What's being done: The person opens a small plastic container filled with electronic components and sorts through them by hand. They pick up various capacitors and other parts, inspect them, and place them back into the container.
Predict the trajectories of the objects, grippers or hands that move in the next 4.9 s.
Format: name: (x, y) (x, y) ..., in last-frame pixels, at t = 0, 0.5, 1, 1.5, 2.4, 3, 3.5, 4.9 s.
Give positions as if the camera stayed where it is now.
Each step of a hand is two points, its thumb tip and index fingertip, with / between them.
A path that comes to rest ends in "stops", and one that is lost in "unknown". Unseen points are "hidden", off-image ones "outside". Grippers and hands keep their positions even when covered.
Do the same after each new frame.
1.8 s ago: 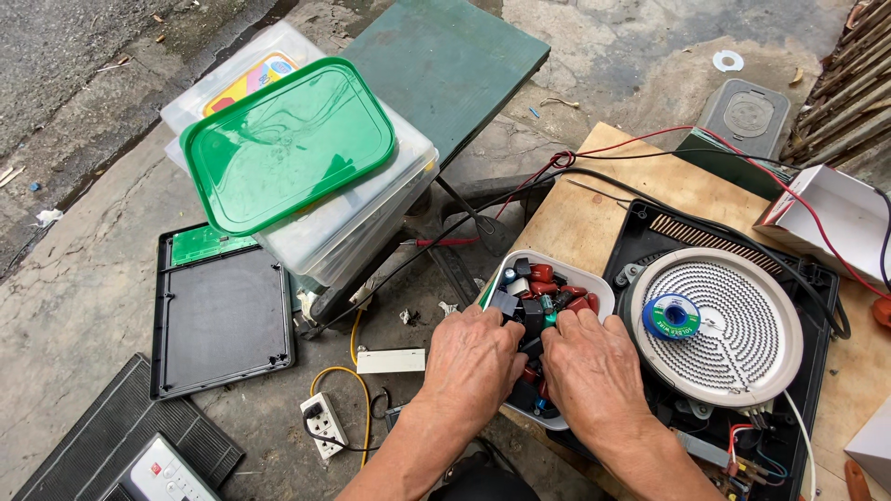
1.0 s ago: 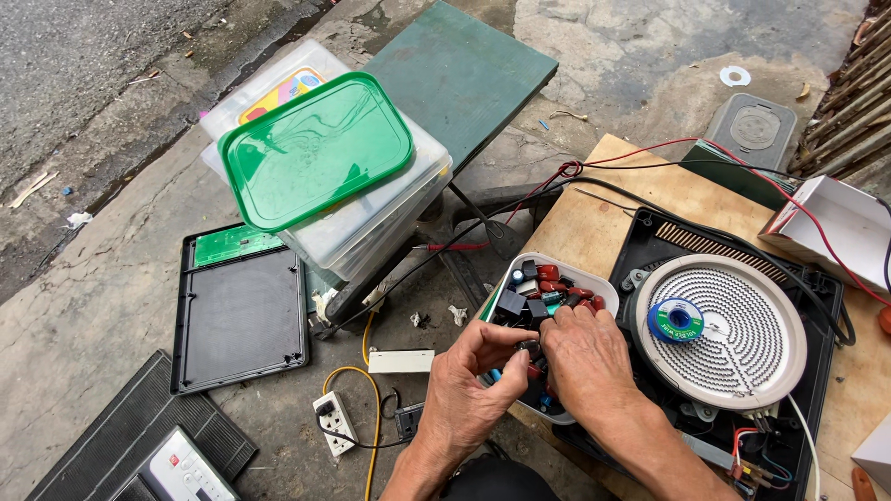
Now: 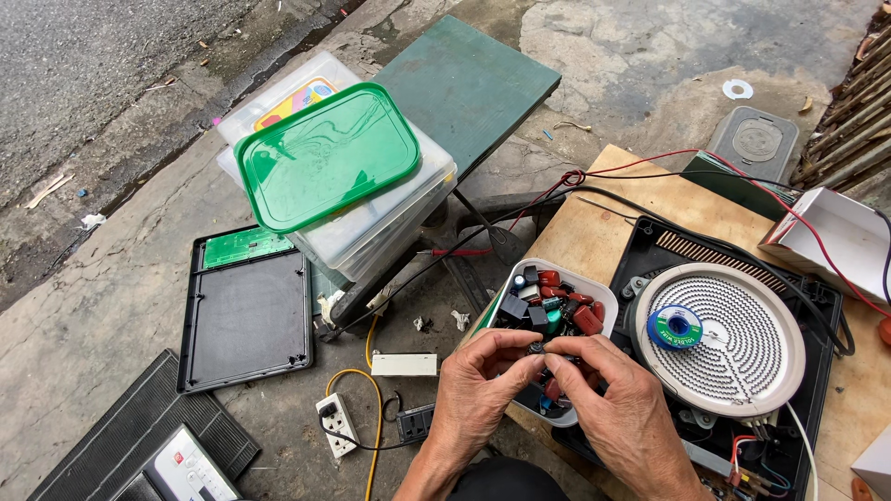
small black cylindrical capacitor: (536, 348) (541, 354) (548, 363) (551, 362) (550, 363) (553, 356) (556, 356) hidden
left hand: (542, 361)/(541, 339) (543, 366)/(544, 323) (544, 378)/(553, 324) (551, 376)/(551, 342) (549, 374)/(554, 353) (542, 363)/(555, 348) (543, 357)/(555, 348) (520, 351)/(520, 314)
right hand: (549, 362)/(543, 355) (557, 360)/(552, 366) (562, 358)/(556, 365) (568, 358)/(559, 370) (569, 359)/(561, 372) (567, 366)/(558, 354) (565, 369)/(555, 350) (588, 348)/(589, 337)

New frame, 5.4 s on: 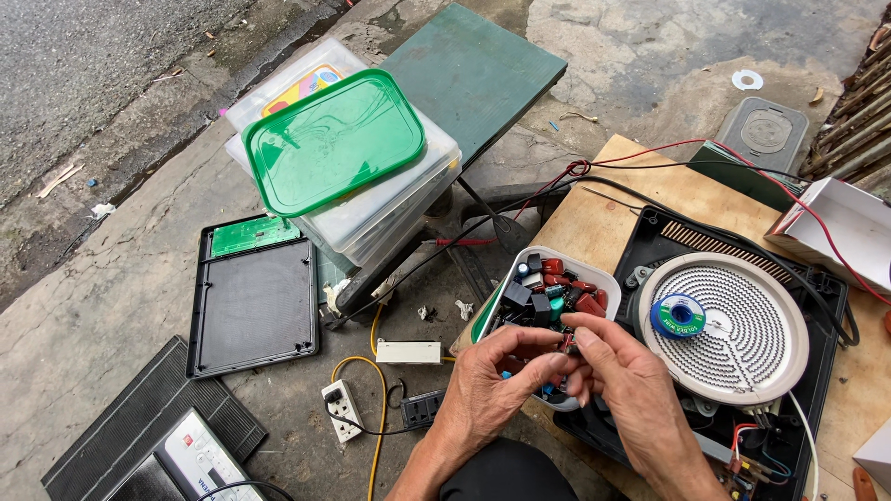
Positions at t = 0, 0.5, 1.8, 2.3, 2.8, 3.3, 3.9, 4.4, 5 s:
left hand: (558, 358)/(565, 341) (550, 355)/(557, 340) (548, 361)/(551, 320) (544, 361)/(549, 320) (495, 335)/(501, 305) (477, 354)/(478, 334) (480, 359)/(481, 332) (478, 354)/(484, 329) (474, 356)/(482, 329)
right hand: (582, 334)/(558, 320) (578, 346)/(561, 342) (570, 363)/(564, 349) (565, 364)/(560, 350) (573, 353)/(569, 341) (512, 361)/(506, 332) (512, 357)/(502, 341) (533, 341)/(529, 321) (492, 366)/(500, 369)

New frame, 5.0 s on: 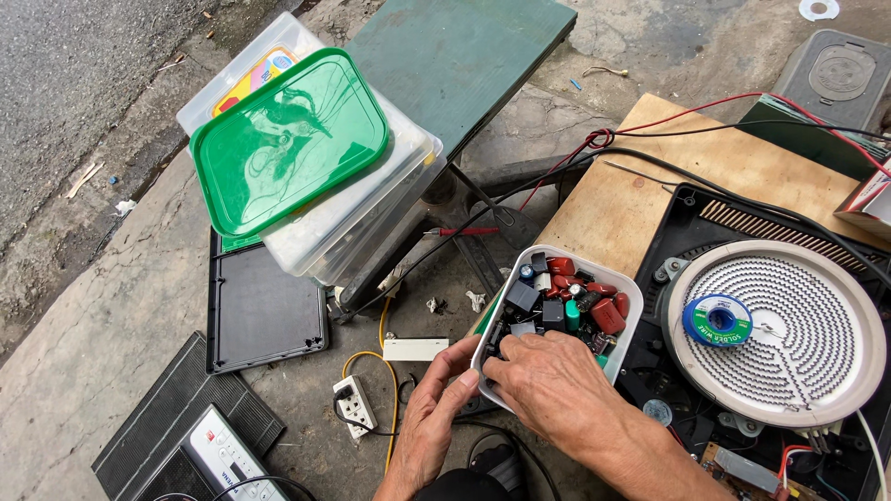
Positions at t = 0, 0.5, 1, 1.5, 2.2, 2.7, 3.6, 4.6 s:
dark green cylindrical capacitor: hidden hidden hidden (636, 381) (663, 397) (712, 421) (682, 411) (677, 411)
left hand: (471, 378)/(485, 341) (472, 376)/(486, 342) (472, 377)/(486, 343) (471, 369)/(471, 324) (668, 465)/(655, 394) (706, 445)/(712, 425) (667, 424)/(680, 403) (666, 428)/(671, 406)
right hand: (499, 379)/(507, 382) (526, 371)/(533, 376) (511, 368)/(518, 360) (636, 398)/(626, 371) (682, 386)/(672, 371) (732, 415)/(700, 405) (705, 414)/(683, 394) (703, 418)/(680, 393)

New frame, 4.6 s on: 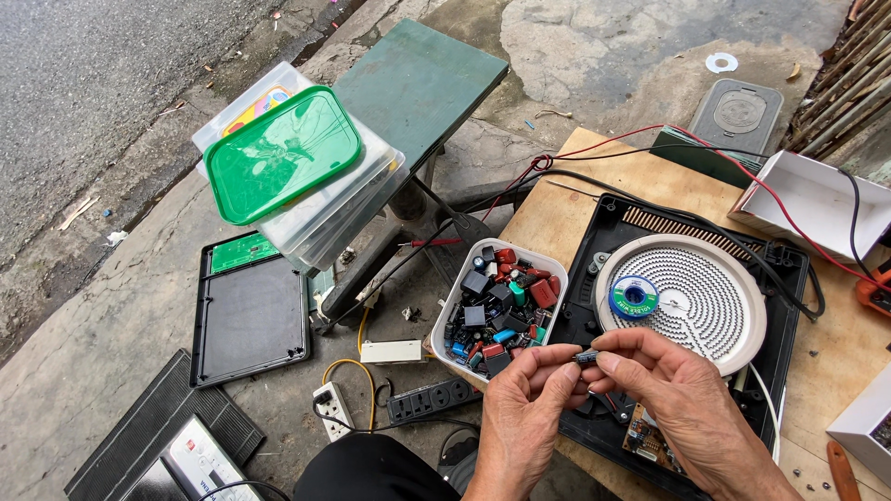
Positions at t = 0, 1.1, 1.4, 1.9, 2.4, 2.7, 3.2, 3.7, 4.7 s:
dark green cylindrical capacitor: (586, 356) (583, 357) (582, 357) (590, 363) (582, 362) (580, 366) (578, 367) (576, 369) (557, 364)
left hand: (574, 365)/(581, 352) (571, 365)/(577, 354) (571, 367)/(577, 355) (596, 379)/(583, 364) (598, 378)/(578, 354) (597, 377)/(575, 361) (596, 378)/(569, 366) (596, 378)/(566, 368) (574, 395)/(543, 360)
right hand: (605, 360)/(592, 346) (601, 361)/(588, 347) (599, 359)/(588, 347) (599, 359)/(584, 347) (599, 363)/(584, 360) (596, 367)/(582, 360) (593, 366)/(579, 361) (592, 366)/(581, 365) (571, 357)/(560, 351)

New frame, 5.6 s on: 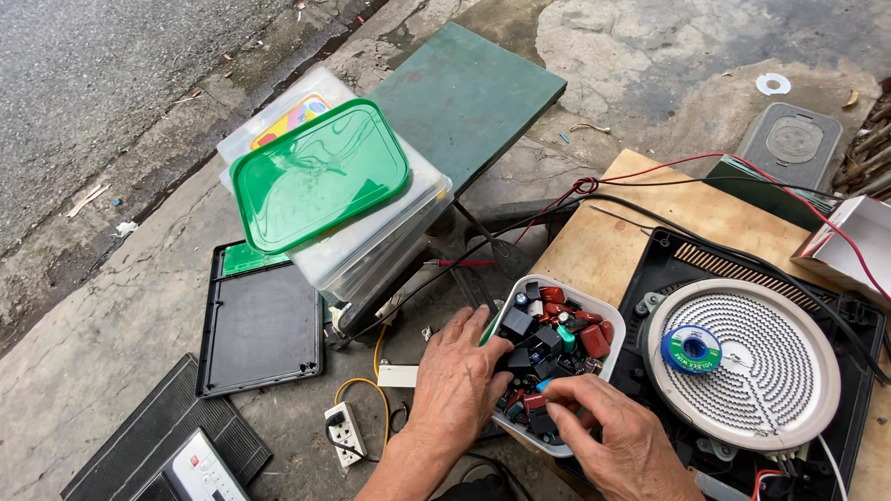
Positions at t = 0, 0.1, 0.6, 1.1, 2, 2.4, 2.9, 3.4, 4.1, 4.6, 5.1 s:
brown cylindrical capacitor: hidden hidden hidden hidden (540, 381) (557, 392) (575, 398) (608, 406) (613, 408) (607, 401) (577, 401)
left hand: (507, 385)/(508, 350) (507, 385)/(504, 352) (495, 405)/(485, 397) (507, 377)/(507, 367) (529, 391)/(533, 372) (553, 409)/(555, 383) (578, 419)/(571, 403) (625, 432)/(599, 407) (621, 430)/(612, 404) (613, 423)/(605, 394) (575, 417)/(580, 391)
right hand: (551, 409)/(545, 402) (551, 410)/(542, 401) (558, 412)/(548, 400) (552, 425)/(546, 422) (567, 405)/(553, 375) (574, 406)/(561, 382) (588, 411)/(574, 386) (621, 408)/(597, 388) (695, 450)/(668, 465) outside outside

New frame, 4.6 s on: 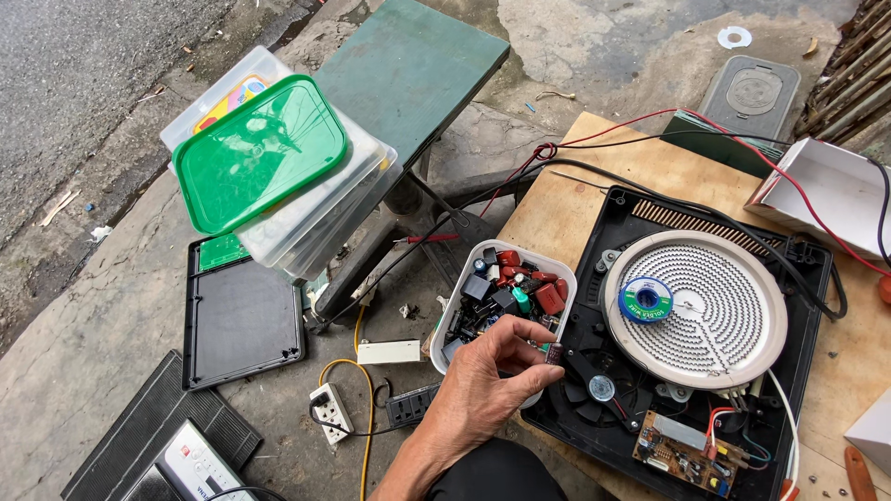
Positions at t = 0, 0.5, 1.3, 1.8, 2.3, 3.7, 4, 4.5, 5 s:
brown cylindrical capacitor: (554, 355) (527, 358) hidden hidden hidden (437, 366) stops
left hand: (559, 375)/(553, 348) (526, 373)/(530, 348) (471, 370)/(458, 360) (464, 407)/(460, 369) (453, 391)/(437, 318) (480, 365)/(478, 353) stops
right hand: outside/(786, 455) (847, 480)/(802, 442) (544, 390)/(538, 385) (480, 340)/(469, 326) (485, 319)/(476, 307) (510, 358)/(498, 341) stops

